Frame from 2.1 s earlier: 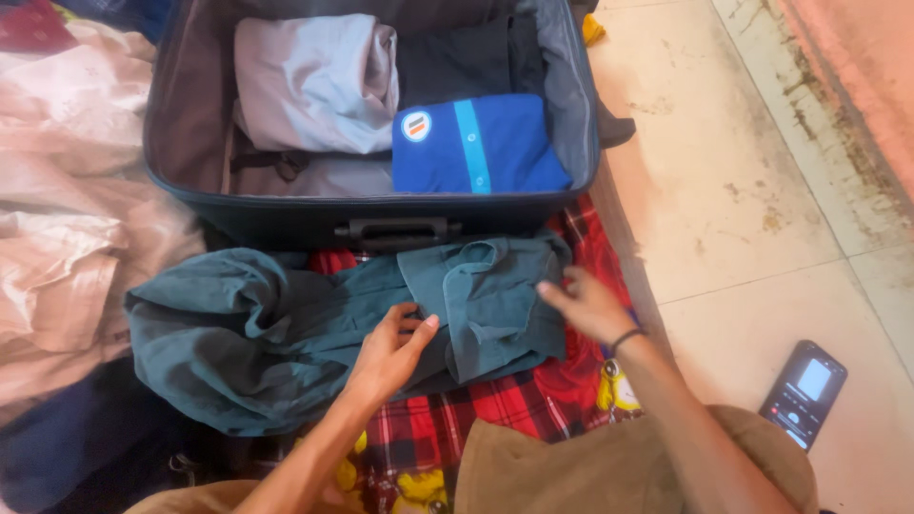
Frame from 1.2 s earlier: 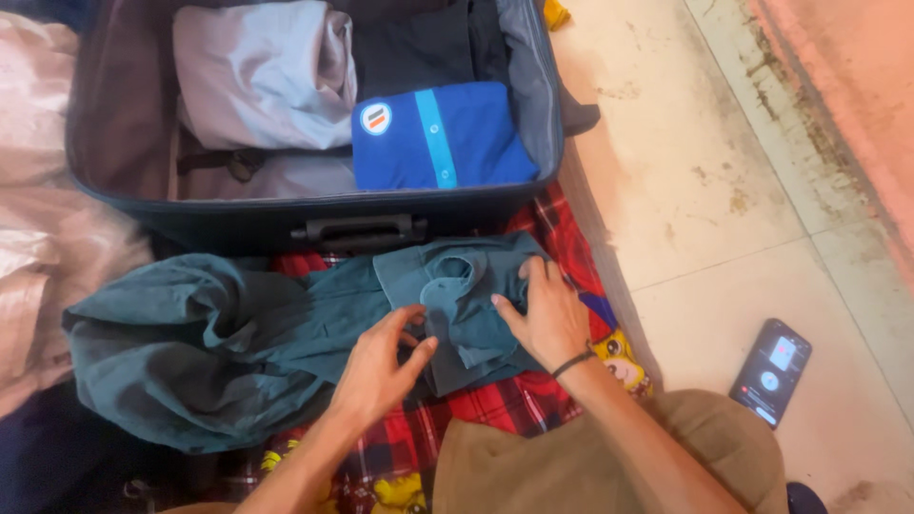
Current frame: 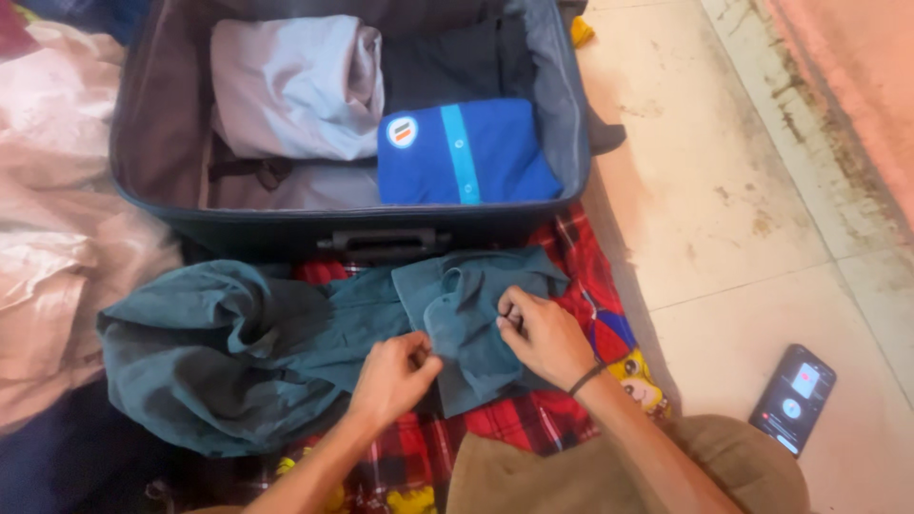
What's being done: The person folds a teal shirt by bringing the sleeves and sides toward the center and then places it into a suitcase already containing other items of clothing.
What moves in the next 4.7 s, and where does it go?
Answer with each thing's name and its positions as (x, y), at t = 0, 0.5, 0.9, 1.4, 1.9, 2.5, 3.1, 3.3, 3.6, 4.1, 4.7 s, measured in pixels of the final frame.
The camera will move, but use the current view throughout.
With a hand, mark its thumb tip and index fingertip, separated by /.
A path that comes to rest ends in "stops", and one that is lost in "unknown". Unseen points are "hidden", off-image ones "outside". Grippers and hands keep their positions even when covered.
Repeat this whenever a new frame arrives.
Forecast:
left hand: (435, 361)/(428, 360) (434, 366)/(428, 366) (434, 366)/(426, 367) (434, 365)/(426, 369) (432, 365)/(426, 365) (428, 361)/(416, 364) (434, 351)/(422, 356) (405, 342)/(393, 335) (458, 373)/(462, 341) (452, 385)/(461, 355) (451, 384)/(458, 354)
right hand: (498, 322)/(508, 312) (806, 382)/(853, 378) (774, 421)/(819, 402) (779, 411)/(836, 399) (724, 338)/(744, 302) (560, 262)/(563, 256) (484, 326)/(493, 270) (497, 311)/(511, 251) (527, 302)/(554, 275) (812, 392)/(852, 388) (816, 400)/(846, 391)

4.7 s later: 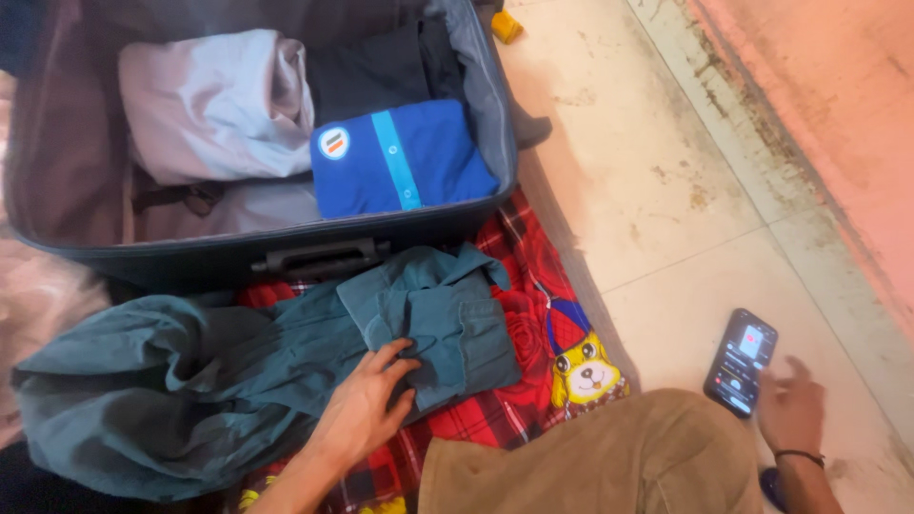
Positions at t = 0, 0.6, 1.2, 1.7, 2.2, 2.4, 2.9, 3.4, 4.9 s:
teal button-up shirt: (271, 371) (274, 373) (277, 374) (289, 371) (308, 366) stops
left hand: (409, 394)/(414, 363) (407, 382)/(413, 355) (398, 369)/(405, 348) (401, 367)/(402, 356) (397, 368)/(398, 346) (409, 374)/(413, 346) (411, 383)/(411, 355) (410, 387)/(411, 358) (400, 372)/(403, 347)
right hand: (760, 364)/(787, 351) (463, 317)/(497, 270) (471, 308)/(503, 285) (475, 318)/(478, 297) (508, 279)/(521, 259) (508, 278)/(522, 268) (584, 290)/(588, 269) (714, 391)/(764, 366) (500, 294)/(534, 255)

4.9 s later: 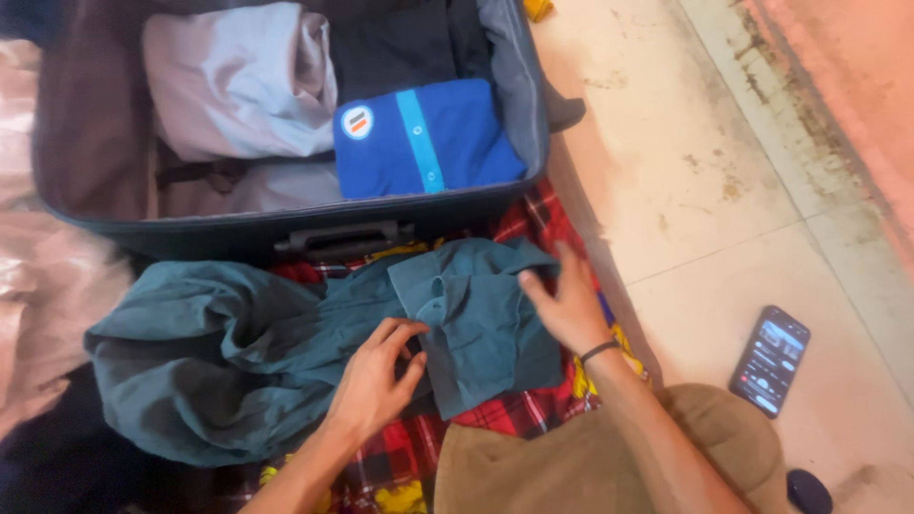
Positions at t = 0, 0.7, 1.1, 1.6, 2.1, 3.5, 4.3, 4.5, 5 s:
teal button-up shirt: (326, 350) (328, 350) (325, 351) (330, 350) (331, 347) (319, 348) (349, 336) (354, 336) (423, 333)
left hand: (421, 357)/(424, 332) (426, 364)/(426, 334) (423, 363)/(417, 328) (426, 358)/(424, 321) (421, 352)/(424, 331) (410, 333)/(356, 303) (422, 343)/(412, 311) (422, 346)/(416, 312) (406, 315)/(416, 317)
right hand: (522, 282)/(558, 243) (538, 261)/(539, 251) (525, 281)/(507, 264) (524, 299)/(551, 280) (496, 305)/(524, 270) (464, 331)/(484, 292) (472, 319)/(488, 301) (476, 321)/(488, 297) (513, 327)/(547, 295)

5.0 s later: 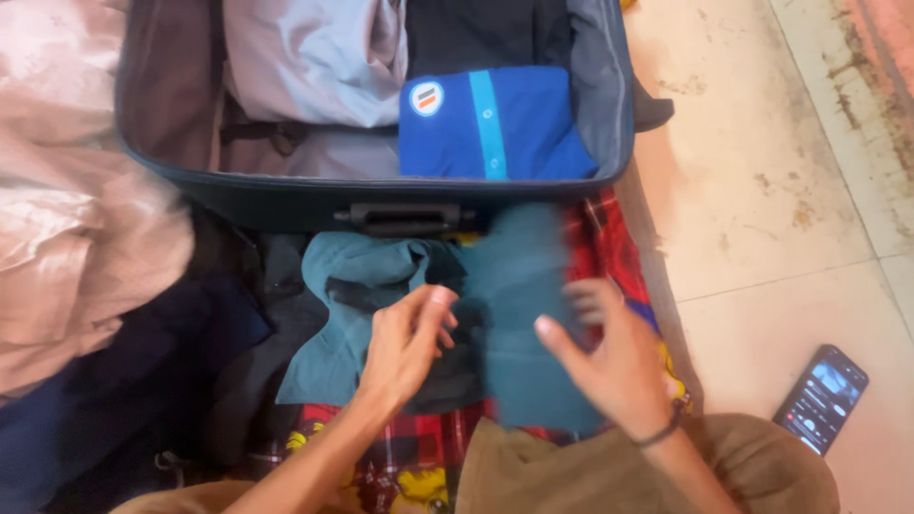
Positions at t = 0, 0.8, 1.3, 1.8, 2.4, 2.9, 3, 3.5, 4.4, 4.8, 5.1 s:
teal button-up shirt: (460, 321) (363, 340) (405, 339) (437, 330) (462, 339) (442, 377) (444, 377) (455, 345) (463, 344) (460, 370) (465, 371)
left hand: (443, 300)/(451, 302) (318, 331)/(298, 305) (386, 314)/(378, 309) (469, 414)/(476, 349) (437, 442)/(437, 406) (389, 344)/(355, 351) (365, 324)/(321, 348) (415, 299)/(365, 276) (409, 322)/(388, 323) (462, 408)/(426, 395) (452, 428)/(415, 410)
right hand: (553, 325)/(591, 296) (506, 323)/(499, 310) (535, 310)/(527, 296) (590, 266)/(578, 261) (554, 334)/(562, 322) (503, 374)/(519, 367) (514, 334)/(532, 324) (511, 314)/(516, 273) (539, 317)/(537, 284) (498, 388)/(500, 367) (510, 395)/(510, 374)

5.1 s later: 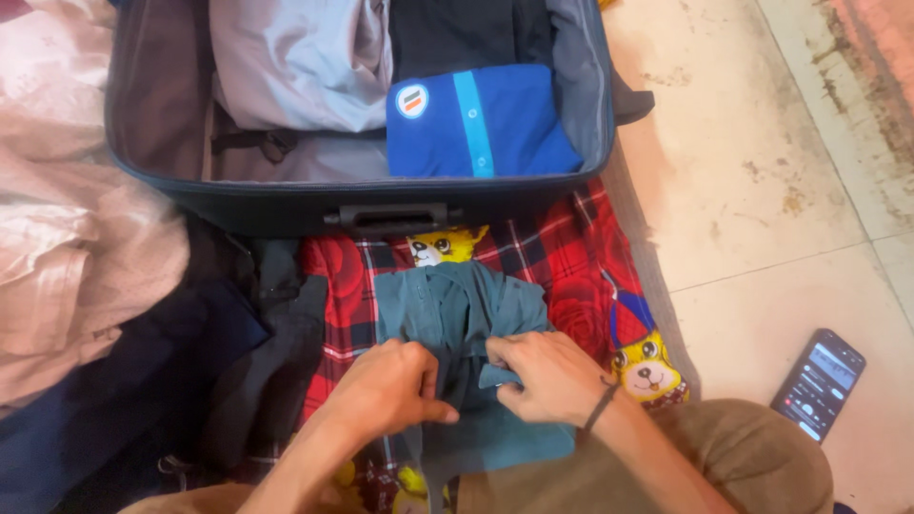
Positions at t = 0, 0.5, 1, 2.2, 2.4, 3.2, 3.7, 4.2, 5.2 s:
teal button-up shirt: (466, 363) (458, 364) (459, 360) (465, 383) (458, 385) (467, 381) (463, 381) (467, 380) (461, 327)
left hand: (453, 418)/(418, 401) (426, 309)/(396, 308) (402, 292)/(396, 296) (470, 354)/(458, 360) (467, 351)/(453, 364) (472, 371)/(458, 363) (422, 300)/(409, 309) (436, 327)/(404, 278) (402, 273)/(376, 272)
right hand: (510, 386)/(509, 365) (479, 364)/(506, 363) (479, 337)/(507, 321) (459, 380)/(457, 347) (469, 376)/(460, 334) (482, 386)/(490, 376) (498, 336)/(508, 342) (495, 318)/(500, 302) (524, 281)/(542, 249)

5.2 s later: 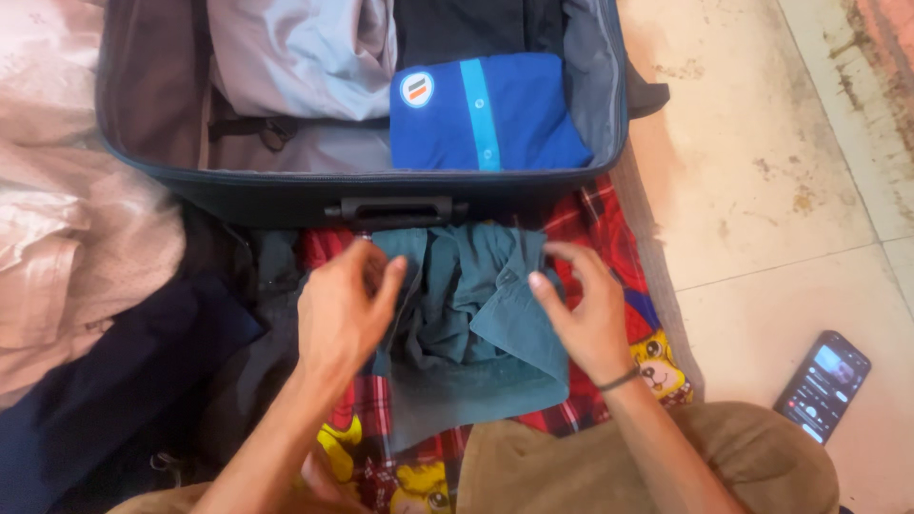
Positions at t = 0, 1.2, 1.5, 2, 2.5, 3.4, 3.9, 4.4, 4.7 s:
teal button-up shirt: (466, 326) (467, 305) (464, 307) (463, 297) (470, 294) (469, 288) (467, 290) (472, 298) (467, 299)
left hand: (405, 268)/(378, 266) (428, 295)/(405, 286) (431, 343)/(429, 333) (417, 378)/(449, 321) (427, 298)/(398, 278) (445, 341)/(461, 286) (439, 362)/(461, 310) (473, 328)/(457, 269) (476, 347)/(444, 264)
right hand: (534, 279)/(553, 245) (517, 317)/(520, 292) (549, 352)/(507, 315) (544, 343)/(516, 313) (533, 291)/(550, 293) (496, 337)/(490, 271) (530, 337)/(497, 288) (493, 346)/(498, 271) (493, 335)/(505, 260)

